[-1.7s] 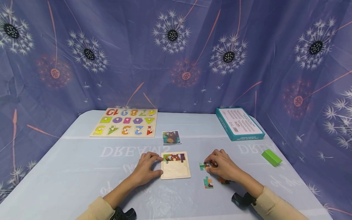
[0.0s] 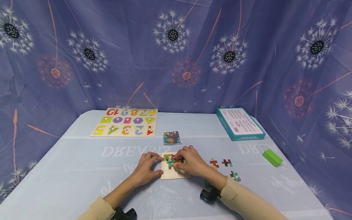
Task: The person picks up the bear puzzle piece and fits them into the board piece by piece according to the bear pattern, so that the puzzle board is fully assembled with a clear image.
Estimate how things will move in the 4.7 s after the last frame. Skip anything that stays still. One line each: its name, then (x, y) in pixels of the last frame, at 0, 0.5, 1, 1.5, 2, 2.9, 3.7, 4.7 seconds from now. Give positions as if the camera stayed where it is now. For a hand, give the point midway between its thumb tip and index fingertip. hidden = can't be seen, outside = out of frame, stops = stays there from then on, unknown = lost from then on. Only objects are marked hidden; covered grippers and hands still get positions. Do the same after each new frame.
right hand: (174, 164) (171, 166) (170, 166) (170, 166) (170, 166) (169, 166) (169, 167) (202, 160)

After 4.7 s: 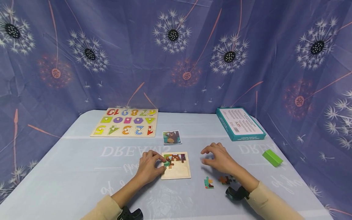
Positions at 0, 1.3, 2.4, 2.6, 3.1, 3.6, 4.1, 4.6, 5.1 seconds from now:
orange-brown bear body puzzle piece: hidden (215, 164) (192, 159) (186, 161) (177, 164) (175, 164) stops
right hand: (203, 160) (218, 167) (195, 163) (189, 164) (181, 166) (179, 166) stops

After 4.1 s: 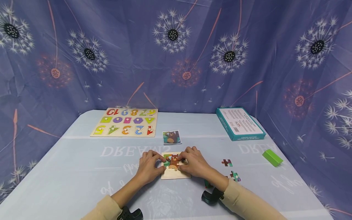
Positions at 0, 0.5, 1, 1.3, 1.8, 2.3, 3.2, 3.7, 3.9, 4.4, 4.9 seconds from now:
left hand: (164, 167) (165, 167) (171, 166) stops
right hand: (178, 166) (178, 166) (178, 166) (178, 166) (178, 166) (178, 167) (177, 167) (181, 163) (187, 160) (209, 157) (226, 162)

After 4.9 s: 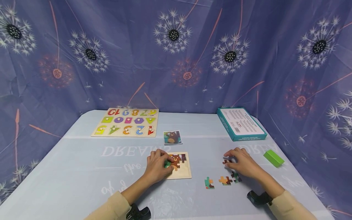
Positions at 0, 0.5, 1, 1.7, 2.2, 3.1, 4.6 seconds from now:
dark brown and teal puzzle piece: (227, 163) (227, 163) (227, 163) (213, 159) (197, 159) (184, 163) (184, 164)
right hand: (226, 163) (231, 165) (232, 166) (217, 162) (200, 162) (187, 167) (185, 167)

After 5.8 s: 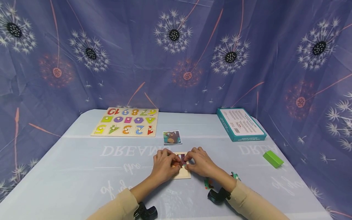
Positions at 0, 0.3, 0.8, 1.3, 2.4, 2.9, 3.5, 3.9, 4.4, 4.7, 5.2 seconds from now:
teal and orange corner puzzle piece: (208, 183) (208, 183) (208, 183) (208, 183) (208, 183) (208, 183) (209, 183) (208, 183) (207, 183) (201, 179) (185, 172)
left hand: (180, 166) (178, 166) (165, 168) (163, 173) stops
right hand: (186, 166) (186, 166) (186, 166) (186, 166) (201, 172) (210, 185) (212, 189) (212, 189) (210, 188) (204, 183) (188, 176)

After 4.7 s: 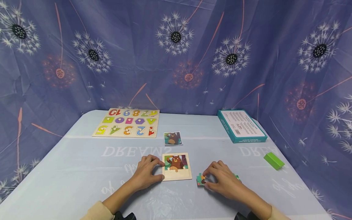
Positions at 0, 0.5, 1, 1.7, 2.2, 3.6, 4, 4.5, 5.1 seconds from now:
teal and orange corner puzzle piece: (201, 180) (186, 173) (176, 167) (171, 170) stops
right hand: (205, 184) (189, 177) (179, 171) (173, 174) stops

